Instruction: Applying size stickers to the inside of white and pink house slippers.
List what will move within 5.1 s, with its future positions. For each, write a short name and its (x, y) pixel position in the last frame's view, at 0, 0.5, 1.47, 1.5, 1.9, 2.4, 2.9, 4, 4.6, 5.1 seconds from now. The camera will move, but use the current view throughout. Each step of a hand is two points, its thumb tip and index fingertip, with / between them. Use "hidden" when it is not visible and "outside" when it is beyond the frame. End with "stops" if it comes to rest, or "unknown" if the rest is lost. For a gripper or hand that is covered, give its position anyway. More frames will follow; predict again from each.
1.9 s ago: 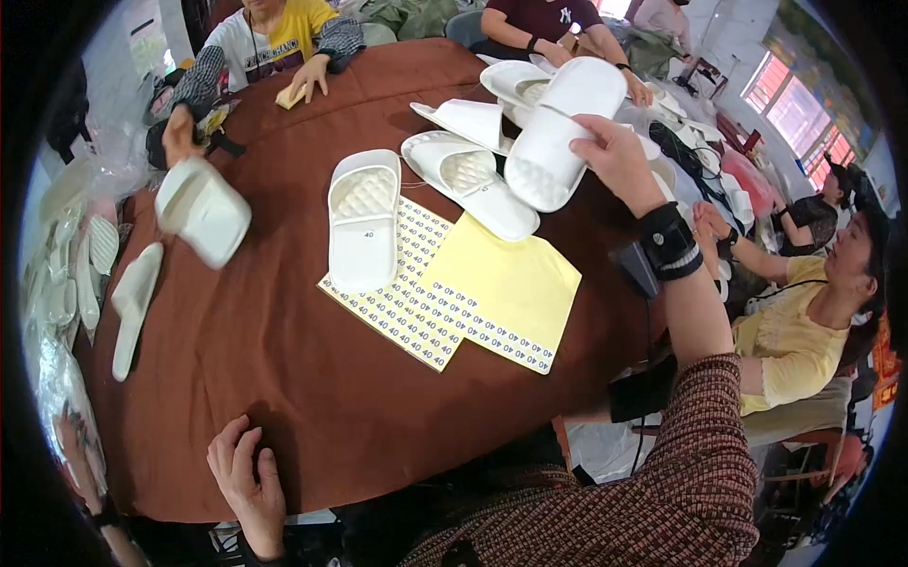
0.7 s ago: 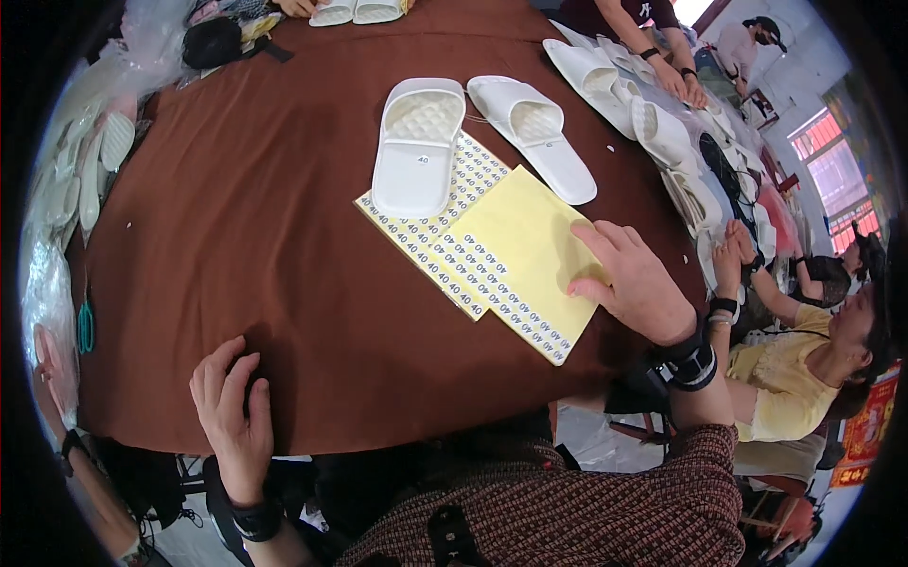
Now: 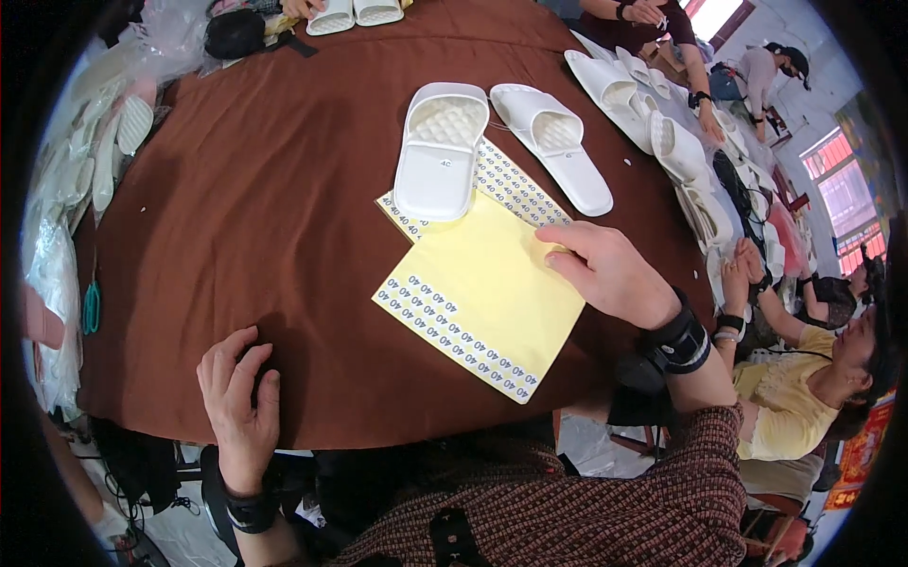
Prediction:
white size 40 slipper: (552, 146) (551, 147) (511, 175) (511, 177) (512, 177) (515, 174) (518, 184) stops
full size 40 sticker sheet: (497, 187) (566, 231) stops
pink slipper with 42 sticker: hidden (179, 213) (179, 213) (179, 213) (179, 213) (204, 200) (175, 118) outside (294, 409) (303, 402)
pink slipper: hidden (218, 97) (218, 97) (218, 97) (218, 97) (218, 97) (218, 97) (341, 224) (371, 327) (394, 359)
left hand: (264, 377)/(263, 352) (390, 369)/(413, 319) (398, 303)/(403, 244) (386, 299)/(388, 238) (193, 186)/(179, 158) (191, 188)/(180, 186) (135, 108)/(125, 104) unknown
right hand: (554, 259)/(547, 240) (579, 141)/(574, 111) (563, 150)/(563, 138) (562, 155)/(562, 143) (549, 216)/(541, 192) (511, 234)/(505, 224) (517, 221)/(510, 212) (347, 365)/(316, 291) (400, 291)/(367, 209) (411, 296)/(372, 237)

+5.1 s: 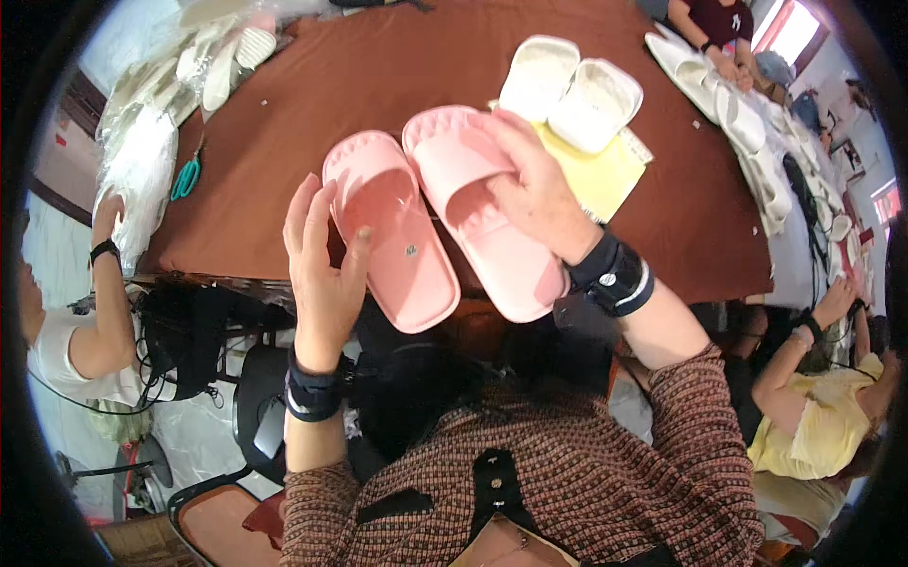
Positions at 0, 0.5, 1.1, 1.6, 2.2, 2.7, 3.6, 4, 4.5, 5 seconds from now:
pink slipper with 42 sticker: (390, 230) (388, 231) (366, 214) stops
left hand: (361, 232)/(335, 187) (400, 286)/(387, 252) (514, 327)/(497, 257) (518, 318)/(494, 250) (496, 306)/(485, 243) stops
right hand: (504, 173)/(480, 118) (500, 174)/(473, 128) (501, 161)/(470, 113) (594, 91)/(571, 81) (555, 145)/(535, 133) (541, 158)/(524, 141) (542, 157)/(518, 137) stops

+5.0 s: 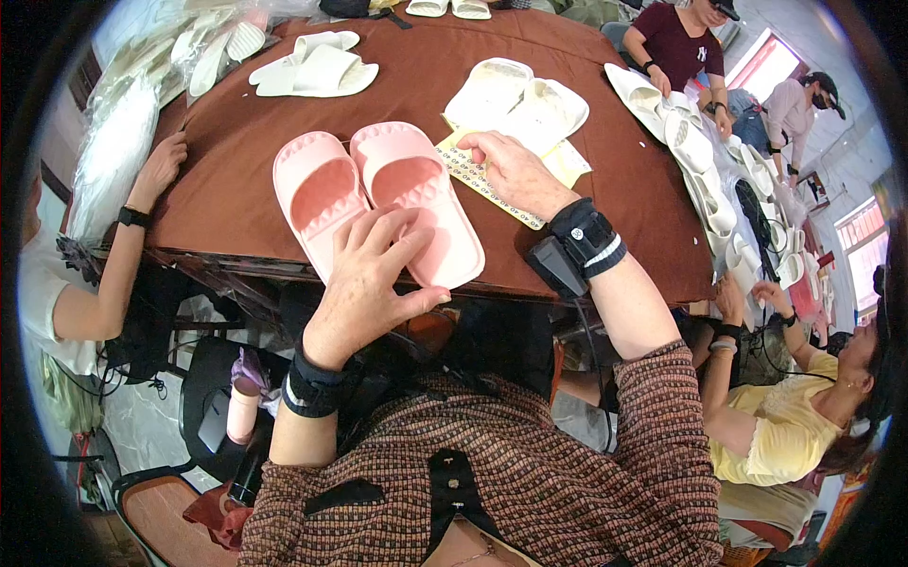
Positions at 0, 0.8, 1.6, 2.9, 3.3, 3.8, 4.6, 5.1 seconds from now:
right hand: (488, 162)/(465, 146) (489, 167)/(465, 148) (491, 221)/(474, 208) (489, 243)/(461, 219) (474, 249)/(453, 219) (479, 259)/(458, 227) (484, 253)/(460, 231) (471, 260)/(453, 248)

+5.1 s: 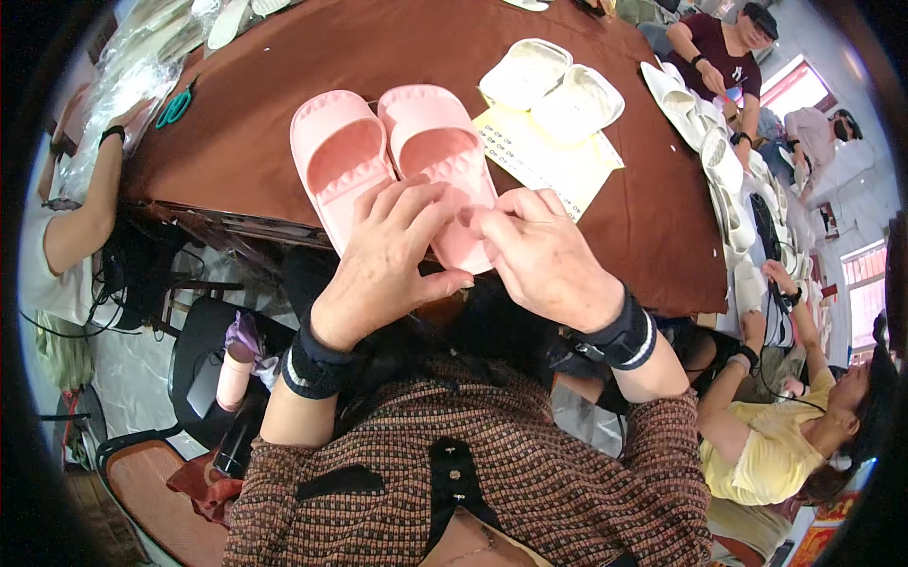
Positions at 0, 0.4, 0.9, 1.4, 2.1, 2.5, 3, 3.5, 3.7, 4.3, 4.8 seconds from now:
pink slipper with 42 sticker: (343, 162) (343, 162) (343, 162) (343, 162) (343, 162) (343, 162) (343, 162) (343, 162) (355, 186) (354, 196) (344, 203)
left hand: (458, 277)/(455, 207) (456, 279)/(449, 206) (456, 275)/(448, 205) (459, 276)/(451, 205) (459, 276)/(454, 203) (458, 274)/(451, 204) (453, 272)/(446, 208) (312, 226)/(313, 225) (355, 247)/(362, 239) (367, 263)/(376, 251) (383, 274)/(394, 264)
right hand: (498, 241)/(481, 227) (507, 230)/(494, 212) (505, 234)/(495, 220) (500, 235)/(487, 229) (496, 233)/(484, 222) (507, 226)/(494, 217) (543, 195)/(528, 193) (515, 262)/(503, 193) (494, 266)/(473, 200) (486, 265)/(469, 217) (456, 288)/(430, 244)

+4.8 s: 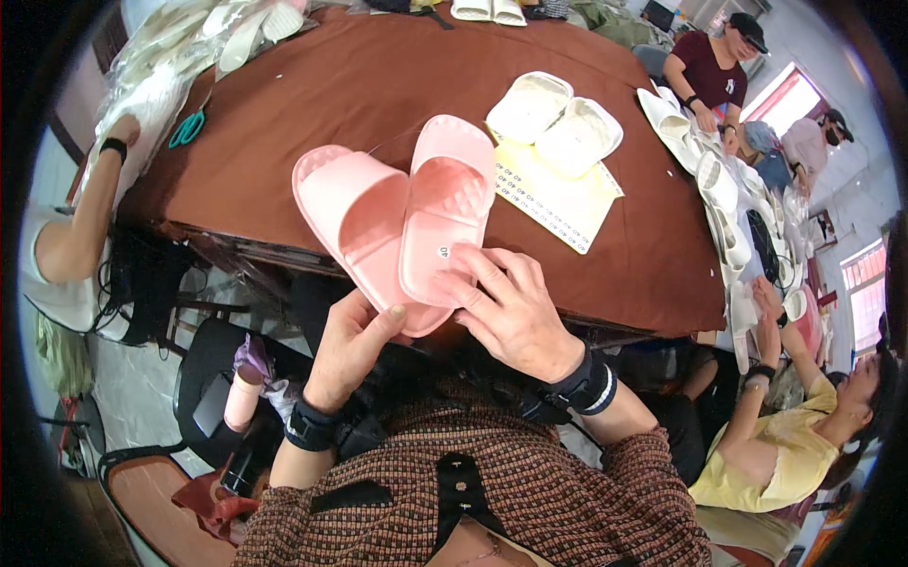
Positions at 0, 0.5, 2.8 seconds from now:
pink slipper with 42 sticker: (362, 234) (348, 233) (696, 163)
pink slipper: (447, 210) (462, 206) (700, 177)
left hand: (400, 303)/(409, 294) (386, 311)/(391, 301) unknown
right hand: (468, 317)/(446, 275) (444, 300)/(417, 267) (650, 245)/(651, 234)

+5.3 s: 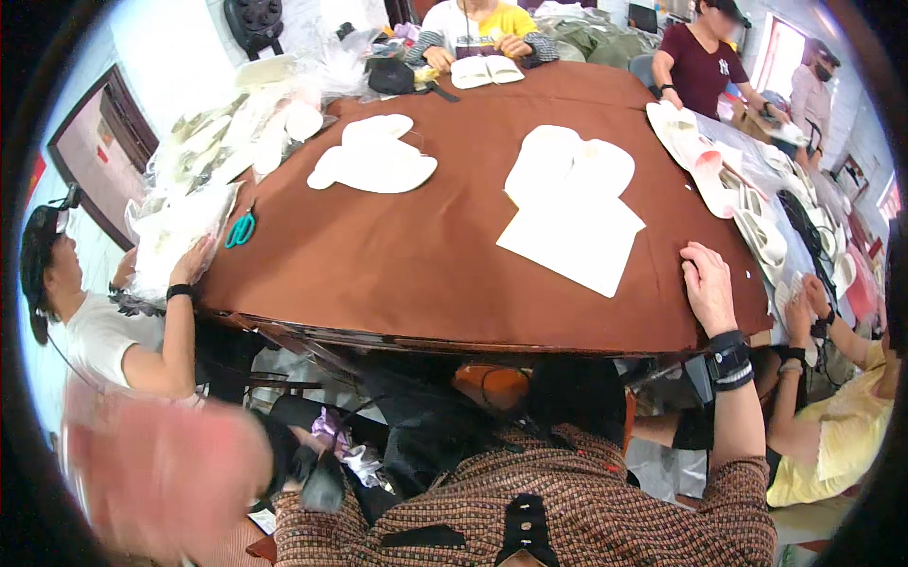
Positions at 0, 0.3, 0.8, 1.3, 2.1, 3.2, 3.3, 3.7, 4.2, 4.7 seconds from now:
white size 42 slipper: (375, 167) (375, 167) (397, 164) (412, 185) (482, 232) (449, 243) (449, 241) (460, 279) (486, 224) (484, 222)
white size 42 slipper: (373, 133) (373, 133) (373, 133) (373, 133) (441, 183) (416, 208) (408, 221) (408, 238) (416, 239) (418, 226)
left hand: (129, 509)/(83, 469) (366, 148)/(354, 133) (398, 164)/(378, 152) (412, 191)/(406, 190) (452, 240)/(451, 240) (385, 246)/(383, 220) (384, 263)/(379, 233) (398, 295)/(381, 268) (423, 304)/(418, 267) (474, 321)/(480, 284)
right hand: (688, 264)/(687, 253) (693, 268)/(692, 257) (692, 268)/(691, 257) (691, 268)/(690, 257) (684, 241)/(682, 225) (515, 198)/(498, 201) (499, 189)/(485, 186) (474, 245)/(461, 199) (491, 183)/(465, 148) (586, 201)/(571, 198)

